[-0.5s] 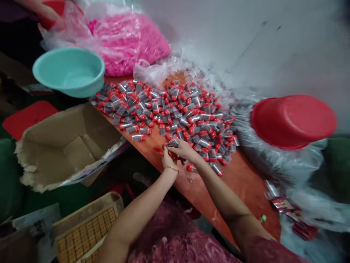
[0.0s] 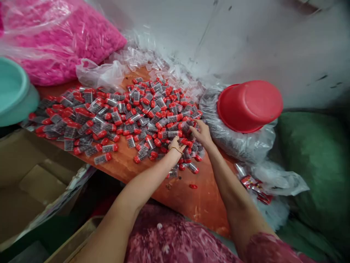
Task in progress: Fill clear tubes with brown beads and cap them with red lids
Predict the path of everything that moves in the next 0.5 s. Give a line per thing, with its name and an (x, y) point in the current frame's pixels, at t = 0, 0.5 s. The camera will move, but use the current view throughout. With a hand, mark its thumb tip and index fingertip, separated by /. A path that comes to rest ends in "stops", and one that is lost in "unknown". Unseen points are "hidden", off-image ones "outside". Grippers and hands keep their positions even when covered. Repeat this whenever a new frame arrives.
bunch of red-capped bead tubes: (185, 136) (188, 144)
right hand: (188, 127)/(189, 122) (194, 131)/(184, 135)

